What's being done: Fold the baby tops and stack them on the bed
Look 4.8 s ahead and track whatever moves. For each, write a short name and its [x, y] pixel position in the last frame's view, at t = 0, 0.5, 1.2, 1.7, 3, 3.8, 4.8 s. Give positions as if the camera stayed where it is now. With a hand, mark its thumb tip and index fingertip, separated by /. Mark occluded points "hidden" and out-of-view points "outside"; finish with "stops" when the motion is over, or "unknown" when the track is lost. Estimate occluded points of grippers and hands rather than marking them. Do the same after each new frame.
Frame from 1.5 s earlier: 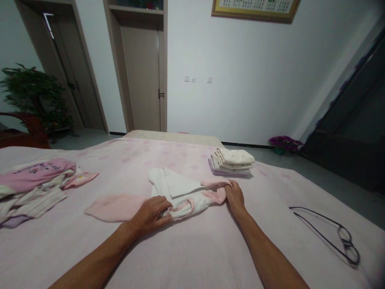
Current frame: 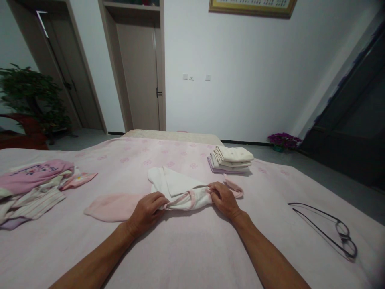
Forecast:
white baby top with pink sleeves: [179, 193] [178, 192] [178, 192] [177, 184] stops
left hand: [165, 206]/[168, 206] [162, 205]/[164, 205] [167, 210]/[171, 203] [189, 197]/[187, 196] [191, 199]/[191, 203] [192, 202]/[187, 206] [192, 198]/[195, 205]
right hand: [214, 194]/[210, 192] [215, 193]/[212, 194] [201, 203]/[196, 201] [199, 199]/[198, 201] [191, 202]/[195, 194] [191, 205]/[194, 193] [191, 204]/[193, 198]

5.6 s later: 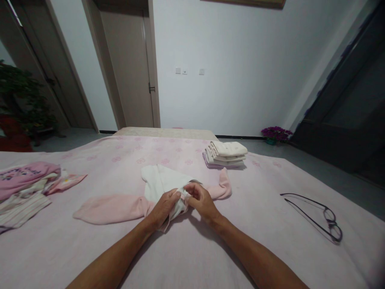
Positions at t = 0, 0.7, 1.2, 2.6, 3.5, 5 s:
right hand: [187, 199]/[186, 190] [193, 202]/[182, 193] [188, 197]/[185, 196] stops

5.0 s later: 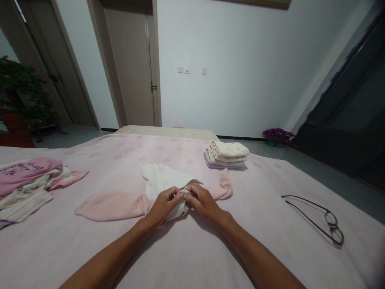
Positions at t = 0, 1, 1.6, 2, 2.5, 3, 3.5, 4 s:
white baby top with pink sleeves: [170, 181] [172, 180] [174, 202] [173, 209] stops
left hand: [184, 193]/[183, 199] [131, 178]/[130, 182] [138, 154]/[136, 152] [157, 183]/[160, 176] [167, 195]/[171, 183] stops
right hand: [187, 197]/[187, 198] [208, 175]/[207, 175] [202, 148]/[202, 148] unknown

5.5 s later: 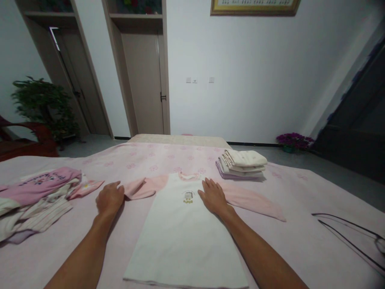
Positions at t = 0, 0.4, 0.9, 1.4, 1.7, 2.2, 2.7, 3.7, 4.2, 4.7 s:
left hand: [124, 185]/[122, 183] [119, 184]/[113, 185] [137, 186]/[140, 179] [139, 187]/[136, 183] [175, 191]/[177, 183] [179, 179]/[180, 176] [174, 174]/[173, 174] [178, 185]/[175, 177] [179, 229]/[183, 208] [183, 274]/[198, 240]
right hand: [200, 192]/[203, 182] [201, 192]/[202, 183] [201, 192]/[202, 183] [202, 192]/[203, 183] [201, 192]/[203, 183] [203, 187]/[204, 186] [204, 175]/[206, 176] [195, 189]/[199, 178] [189, 237]/[186, 212] [209, 266]/[199, 255]

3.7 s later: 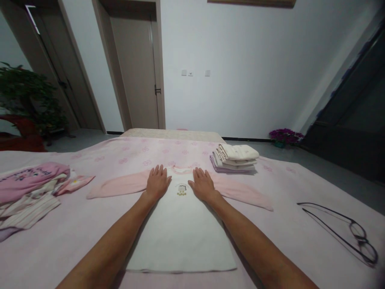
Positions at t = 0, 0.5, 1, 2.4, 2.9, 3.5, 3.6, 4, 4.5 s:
left hand: [172, 179]/[169, 171] [172, 221]/[177, 201] [175, 262]/[189, 230] [147, 185]/[150, 176] [122, 183]/[117, 177] [159, 178]/[161, 173] [155, 179]/[157, 173] [140, 181]/[138, 172] [126, 182]/[120, 175]
right hand: [189, 183]/[193, 171] [182, 228]/[179, 204] [200, 254]/[190, 244] [211, 188]/[213, 179] [215, 187]/[217, 179] [217, 187]/[218, 179] [218, 187]/[219, 179] [227, 187]/[231, 179] [242, 184]/[248, 179]

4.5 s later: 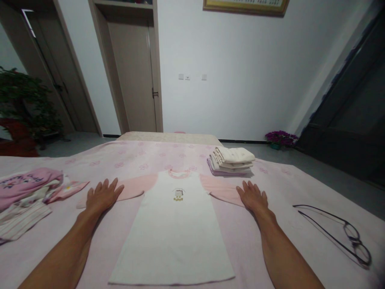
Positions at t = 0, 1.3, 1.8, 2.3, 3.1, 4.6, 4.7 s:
left hand: [121, 187]/[116, 180] [116, 186]/[116, 183] [150, 192]/[151, 193] stops
right hand: [239, 187]/[245, 182] [230, 188]/[231, 182] stops

